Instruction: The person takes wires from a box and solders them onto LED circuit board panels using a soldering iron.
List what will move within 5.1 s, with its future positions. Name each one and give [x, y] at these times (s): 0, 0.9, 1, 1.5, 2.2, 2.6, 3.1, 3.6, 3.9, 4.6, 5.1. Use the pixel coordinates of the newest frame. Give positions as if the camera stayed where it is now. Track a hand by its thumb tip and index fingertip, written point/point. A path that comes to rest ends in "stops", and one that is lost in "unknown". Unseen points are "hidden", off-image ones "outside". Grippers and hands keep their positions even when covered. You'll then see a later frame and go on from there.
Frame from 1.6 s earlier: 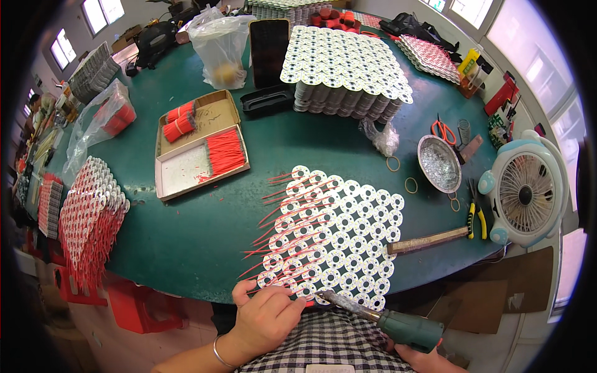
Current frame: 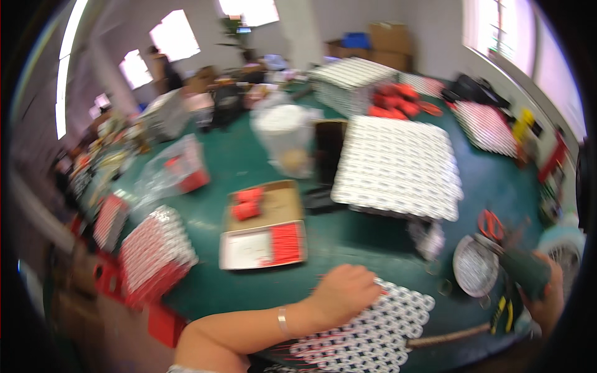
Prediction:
green soldering iron: [518, 264] hidden hidden hidden [439, 318] [434, 329] [426, 329] [445, 325] [446, 328] [427, 340] [424, 339]
small bunch of red wires: [382, 292] [374, 279] [375, 279] [359, 281] [371, 296] [377, 294] [378, 295] [377, 295] [378, 292] [378, 301] [377, 300]
left hand: [372, 296]/[376, 293] [368, 282]/[369, 279] [368, 282]/[369, 279] [358, 286]/[361, 284] [359, 299]/[366, 295] [363, 298]/[372, 294] [370, 299]/[371, 296] [364, 300]/[372, 295] [370, 294]/[374, 292] [369, 306]/[372, 302] [370, 305]/[368, 304]

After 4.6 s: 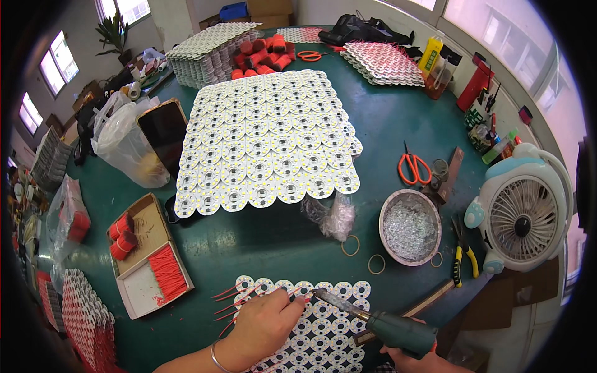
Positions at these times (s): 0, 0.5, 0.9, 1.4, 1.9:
green soldering iron: [385, 326] [382, 327] [405, 329] [380, 339] [374, 340]
left hand: [297, 310]/[299, 304] [298, 308]/[295, 307] [292, 315]/[292, 310] [290, 320]/[295, 315] [286, 320]/[293, 314]
right hand: [380, 350]/[387, 327] [380, 349]/[389, 323] [390, 350]/[393, 331] [373, 364]/[389, 335] [372, 361]/[385, 335]

